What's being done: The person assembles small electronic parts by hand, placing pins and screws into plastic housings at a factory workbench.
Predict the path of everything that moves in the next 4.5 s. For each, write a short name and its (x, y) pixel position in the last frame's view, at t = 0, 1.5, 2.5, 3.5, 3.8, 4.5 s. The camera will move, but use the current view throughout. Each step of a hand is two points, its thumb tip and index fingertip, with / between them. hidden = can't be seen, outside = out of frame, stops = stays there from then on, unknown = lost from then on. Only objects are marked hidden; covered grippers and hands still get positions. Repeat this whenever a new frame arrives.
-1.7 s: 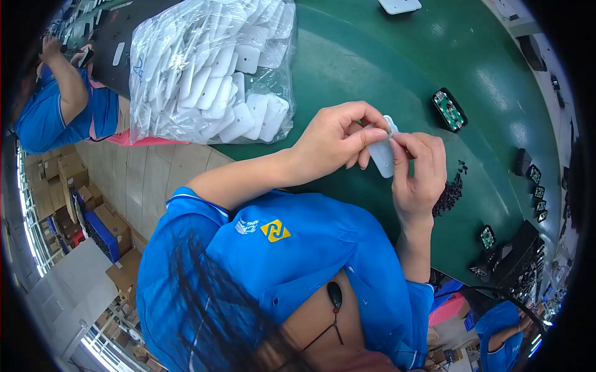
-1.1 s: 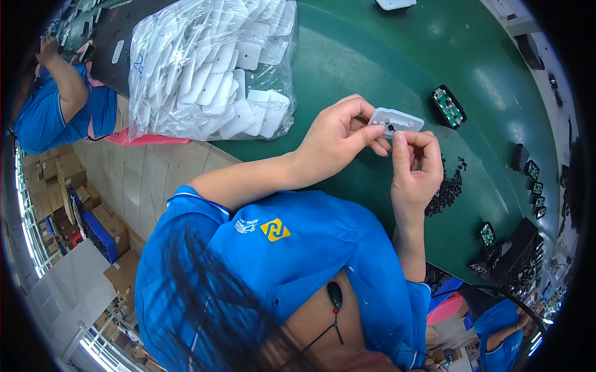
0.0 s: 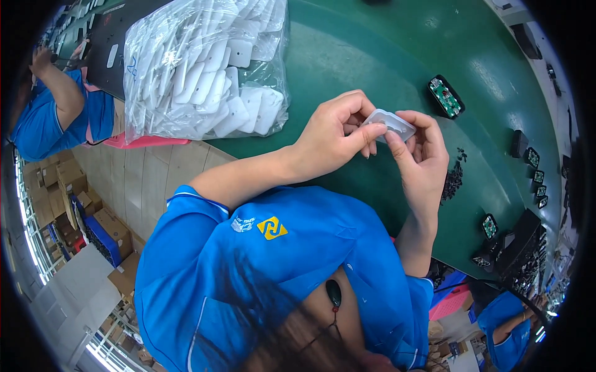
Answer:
white plastic cover: (390, 126) (390, 89) hidden (415, 26) (423, 22) (412, 9)
black housing with circuit board: (446, 97) (434, 104) (397, 97) (415, 43) (417, 31) (415, 26)
small black pin: hidden hidden hidden hidden (458, 152) (452, 129)
left hand: (381, 128)/(377, 126) (375, 112)/(381, 81) (362, 96)/(396, 91) (422, 13)/(411, 19) (408, 14)/outside (251, 62)/(235, 52)
right hand: (386, 135)/(401, 115) (441, 110)/(449, 95) (398, 112)/(405, 91) (472, 168)/(475, 164) (462, 157)/(466, 156) (456, 135)/(456, 128)

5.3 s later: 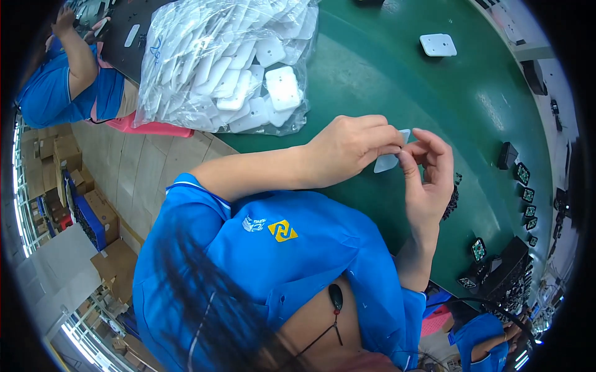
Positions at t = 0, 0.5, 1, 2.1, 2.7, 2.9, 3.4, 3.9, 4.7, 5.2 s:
white plastic cover: (391, 153) (396, 160) (405, 131) (403, 146) (395, 114) (393, 115) (399, 115) (407, 129) (415, 135) (420, 139)
black housing with circuit board: (507, 155) (507, 155) (507, 155) (507, 155) (507, 155) (496, 147) (492, 178) (445, 140) (407, 130) (427, 129)
small black pin: (429, 148) (405, 142) (401, 132) hidden (394, 109) (396, 109) (403, 120) (409, 130) hidden hidden
left hand: (390, 149)/(400, 144) (394, 139)/(395, 140) (391, 132)/(396, 125) (396, 148)/(395, 142) (385, 97)/(387, 96) (400, 92)/(401, 90) (390, 137)/(402, 102) (386, 118)/(412, 102) (373, 121)/(406, 118) (397, 117)/(415, 104)
right hand: (401, 152)/(415, 131) (405, 146)/(412, 141) (404, 138)/(410, 143) (405, 152)/(414, 141) (463, 126)/(474, 112) (506, 142)/(500, 121) (487, 190)/(503, 173) (444, 158)/(457, 141) (414, 149)/(416, 125) (421, 125)/(425, 107)

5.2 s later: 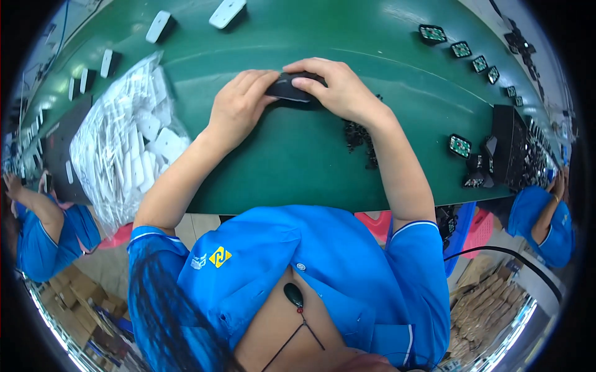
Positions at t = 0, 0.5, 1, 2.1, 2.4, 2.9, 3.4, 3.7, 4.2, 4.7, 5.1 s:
white plastic cover: (296, 100) (303, 9) (235, 21) stops
white plastic cover: hidden hidden hidden (202, 134) (286, 137) (296, 135) (291, 113) (291, 117) (293, 124) (295, 126) (312, 106)
black housing with circuit board: (296, 86) (305, 19) hidden hidden hidden hidden hidden hidden hidden (238, 24) (238, 24)
small black pin: hidden hidden hidden (321, 98) (289, 122) (299, 118) (290, 118) (293, 121) (290, 124) (287, 127) (294, 115)
left hand: (274, 96)/(277, 74) (286, 10)/(283, 13) (312, 78)/(301, 53) (195, 132)/(191, 112) (282, 130)/(282, 117) (288, 128)/(291, 109) (280, 123)/(285, 118) (286, 132)/(286, 125) (282, 131)/(284, 134) (267, 123)/(284, 121) (300, 101)/(303, 105)
right hand: (297, 85)/(291, 67) (430, 105)/(429, 98) (380, 96)/(383, 92) (325, 96)/(327, 94) (292, 120)/(298, 114) (307, 121)/(313, 116) (295, 125)/(304, 125) (292, 124)/(300, 126) (294, 133)/(302, 109) (292, 130)/(304, 118) (313, 106)/(322, 98)

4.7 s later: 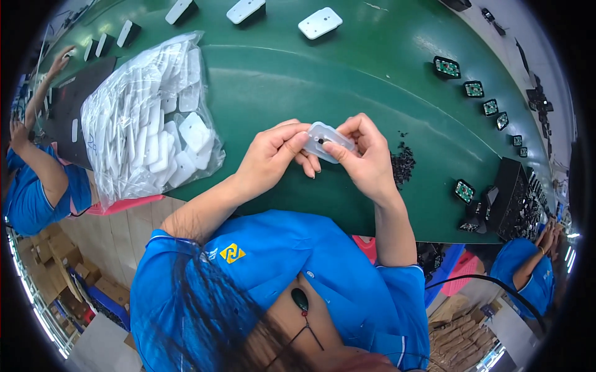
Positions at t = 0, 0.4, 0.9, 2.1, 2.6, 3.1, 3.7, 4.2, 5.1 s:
white plastic cover: (329, 142) (347, 126) (343, 123) (347, 120) (347, 127) (350, 141) (323, 116) (327, 114) hidden
black housing with circuit board: (447, 67) (447, 67) (447, 67) (447, 67) (447, 67) (447, 67) (431, 57) (396, 89) (303, 118)
small black pin: (321, 141) (330, 132) (341, 120) (346, 123) hidden hidden (323, 110) hidden hidden
left hand: (304, 133)/(319, 134) (340, 120)/(340, 124) (334, 115)/(334, 118) (337, 122)/(333, 120) (341, 126)/(338, 124) (344, 135)/(342, 135) (319, 91)/(319, 92) (336, 141)/(330, 101) (285, 117)/(310, 93)
right hand: (324, 145)/(338, 136) (350, 127)/(359, 121) (362, 123)/(371, 110) (348, 138)/(351, 128) (355, 135)/(370, 121) (349, 142)/(352, 135) (421, 61)/(431, 51) (400, 86)/(409, 71) (331, 124)/(326, 101)

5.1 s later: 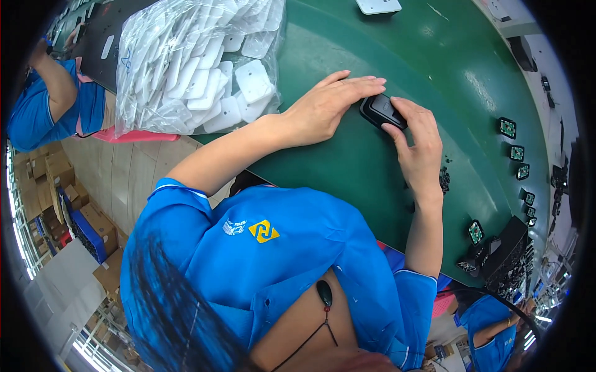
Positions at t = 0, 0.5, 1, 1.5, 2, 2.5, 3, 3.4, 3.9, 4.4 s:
white plastic cover: hidden hidden (427, 72) (428, 42) (413, 25) stops
white plastic cover: hidden hidden hidden hidden (258, 78) (258, 78) (259, 81) (261, 84) (340, 90) (371, 118)
black housing with circuit board: (383, 112) (387, 111) (431, 60) hidden hidden hidden hidden hidden hidden hidden
small black pin: hidden hidden hidden hidden (456, 156) (420, 140) (349, 116) (359, 118) (365, 125) (372, 128)
left hand: (348, 102)/(383, 88) (354, 120)/(382, 100) (414, 64)/(407, 54) (413, 30)/(405, 25) (389, 108)/(404, 85) (334, 155)/(347, 145) (275, 78)/(279, 67) (244, 85)/(260, 70) (318, 94)/(327, 90) (359, 130)/(362, 126)
right hand: (390, 125)/(395, 102) (387, 122)/(390, 100) (472, 114)/(478, 102) (459, 169)/(463, 164) (455, 162)/(455, 164) (347, 154)/(347, 147) (354, 125)/(358, 125) (363, 126)/(364, 127) (367, 133)/(372, 131) (377, 136)/(383, 138)

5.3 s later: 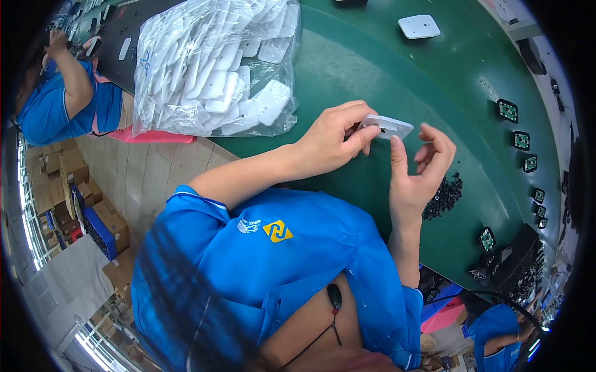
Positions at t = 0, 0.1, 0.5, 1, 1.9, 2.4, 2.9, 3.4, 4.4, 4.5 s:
white plastic cover: (387, 127) (389, 133) (391, 144) (386, 109) (398, 117) (407, 112) (415, 106) (424, 100) (463, 67) (463, 67)
black housing with circuit board: (508, 111) (508, 111) (508, 111) (502, 104) (461, 129) (393, 115) (394, 113) (428, 91) (457, 74) (457, 74)
small black pin: (383, 130) (383, 127) (383, 115) (383, 103) (398, 115) hidden hidden hidden hidden hidden
left hand: (373, 132)/(377, 131) (377, 136)/(378, 135) (379, 140)/(386, 133) (385, 84)/(383, 85) (375, 115)/(405, 95) (361, 105)/(392, 88) (361, 118)/(389, 101) (404, 91)/(406, 75) (435, 86)/(442, 53) (421, 176)/(463, 130)
right hand: (394, 138)/(419, 129) (388, 140)/(410, 126) (385, 149)/(393, 147) (501, 104)/(504, 90) (460, 140)/(472, 124) (404, 132)/(404, 108) (405, 130)/(400, 108) (450, 112)/(456, 97) (501, 245)/(508, 237) (502, 265)/(508, 262)

